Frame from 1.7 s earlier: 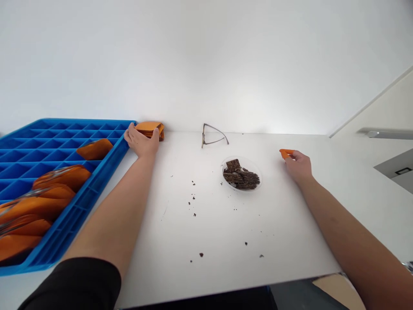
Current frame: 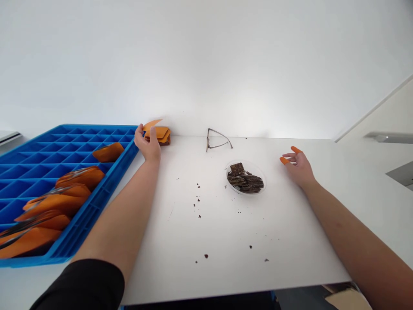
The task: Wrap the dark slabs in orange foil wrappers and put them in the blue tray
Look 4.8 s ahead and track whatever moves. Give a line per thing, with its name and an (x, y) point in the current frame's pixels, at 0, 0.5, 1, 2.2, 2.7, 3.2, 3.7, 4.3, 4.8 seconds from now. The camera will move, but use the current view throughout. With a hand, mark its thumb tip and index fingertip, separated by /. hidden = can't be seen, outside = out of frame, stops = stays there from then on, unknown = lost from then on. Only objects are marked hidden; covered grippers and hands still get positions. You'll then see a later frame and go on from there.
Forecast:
orange foil wrapper: (152, 124) (150, 123) (163, 120) (197, 170) (209, 181) (222, 193) (234, 207) (239, 208) (236, 201)
left hand: (150, 129)/(141, 124) (148, 128)/(143, 127) (160, 122)/(163, 128) (188, 180)/(182, 192) (194, 191)/(187, 201) (204, 201)/(197, 212) (211, 209)/(207, 218) (216, 209)/(209, 218) (216, 204)/(210, 212)
right hand: (282, 156)/(287, 150) (279, 160)/(284, 150) (282, 157)/(282, 155) (289, 156)/(291, 153) (293, 154)/(297, 152) (287, 154)/(291, 149) (289, 152)/(293, 153) (287, 155)/(288, 154) (284, 157)/(287, 158)

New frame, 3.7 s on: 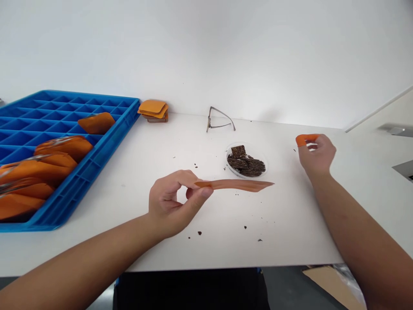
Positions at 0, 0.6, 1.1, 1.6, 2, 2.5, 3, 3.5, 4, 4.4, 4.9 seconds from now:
orange foil wrapper: (234, 185) (239, 187) (236, 179) (235, 177) (236, 182) (227, 173) (220, 168) (225, 180) (232, 176) (233, 175) (240, 175)
left hand: (207, 187)/(202, 196) (212, 188)/(204, 196) (213, 182)/(205, 191) (213, 181)/(204, 189) (215, 185)/(206, 191) (206, 177)/(199, 187) (205, 175)/(197, 184) (211, 182)/(203, 189) (211, 183)/(204, 191) (213, 182)/(208, 188) (213, 185)/(214, 179)
right hand: (296, 136)/(300, 138) (293, 140)/(294, 139) (290, 142)/(292, 143) (284, 150)/(280, 148) (290, 145)/(292, 145) (293, 121)/(287, 121) (268, 149)/(259, 148) (259, 185)/(255, 166) (240, 184)/(238, 178) (230, 184)/(226, 183) (234, 184)/(242, 186)

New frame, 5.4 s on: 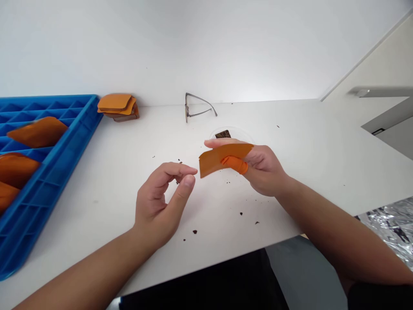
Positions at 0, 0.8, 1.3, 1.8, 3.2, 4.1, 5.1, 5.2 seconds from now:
orange foil wrapper: (223, 158) (221, 173) (224, 168) (234, 180) (214, 230) (210, 232) (203, 216) (201, 217)
left hand: (189, 177)/(195, 174) (191, 181)/(196, 175) (190, 182)/(188, 162) (194, 186)/(194, 165) (234, 263)/(219, 200) outside/(221, 194) (207, 255)/(213, 211) (216, 249)/(214, 214)
right hand: (228, 161)/(212, 158) (223, 178)/(226, 181) (227, 169)/(224, 167) (223, 180)/(231, 179) (217, 218)/(212, 211) (211, 219)/(208, 212) (203, 207)/(202, 192) (200, 214)/(200, 206)

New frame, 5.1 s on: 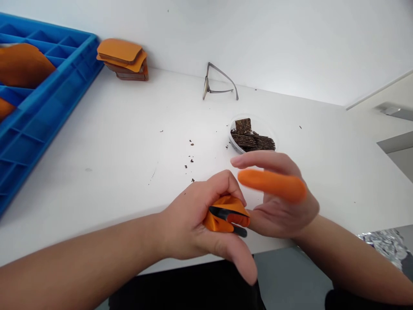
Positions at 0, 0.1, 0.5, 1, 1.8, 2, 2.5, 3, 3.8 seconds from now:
orange foil wrapper: (226, 216) (223, 216) (223, 222) (222, 198) (224, 194) (223, 192) (221, 196) (213, 190) (220, 188)
left hand: (245, 278)/(230, 208) (253, 268)/(230, 211) (246, 257)/(232, 209) (244, 233)/(228, 197) (247, 219)/(230, 175) (240, 213)/(224, 176) (241, 209)/(225, 183) (230, 197)/(223, 175) (241, 204)/(231, 172)
right hand: (224, 203)/(233, 188) (222, 212)/(230, 205) (228, 233)/(228, 210) (223, 202)/(239, 207) (233, 198)/(246, 202) (230, 196)/(240, 198) (231, 197)/(228, 199) (230, 188)/(222, 200) (229, 191)/(229, 208)

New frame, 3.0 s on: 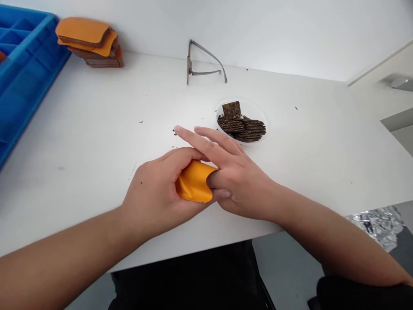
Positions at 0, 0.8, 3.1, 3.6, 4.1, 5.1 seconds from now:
orange foil wrapper: (196, 182) (199, 179) (190, 188) (188, 181) (196, 184) (194, 178)
left hand: (213, 187)/(205, 165) (222, 194)/(211, 161) (231, 208)/(212, 175) (232, 208)/(208, 173) (226, 213)/(217, 170) (223, 219)/(219, 156)
right hand: (214, 178)/(206, 191) (209, 182)/(210, 199) unknown

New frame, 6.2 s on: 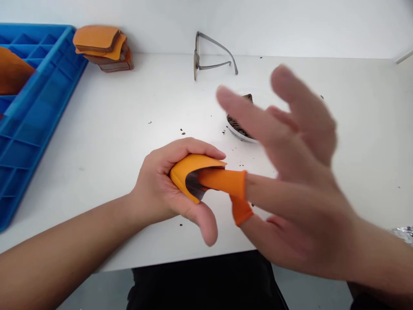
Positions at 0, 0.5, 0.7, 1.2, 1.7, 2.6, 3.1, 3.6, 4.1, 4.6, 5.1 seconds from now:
orange foil wrapper: (193, 176) (197, 181) (196, 169) (199, 170) (196, 170) (194, 165) stops
dark slab: hidden hidden hidden hidden hidden hidden (264, 120) (260, 113) stops
left hand: (231, 233)/(222, 161) (216, 281)/(223, 166) (223, 235)/(218, 157) (231, 214)/(219, 157) (236, 200)/(214, 158) (236, 187)/(211, 154) (233, 185)/(211, 154) (231, 188)/(210, 155) (231, 184)/(211, 155) (232, 184)/(210, 155) (233, 189)/(210, 155)
right hand: (247, 192)/(222, 197) (286, 89)/(292, 73) (280, 90)/(284, 76) (254, 92)/(252, 81) (253, 98)/(245, 92) (249, 114)/(248, 112) (280, 116)/(271, 109) (277, 106)/(264, 104) (271, 108)/(262, 106) (270, 109)/(255, 109) (267, 106)/(260, 105)

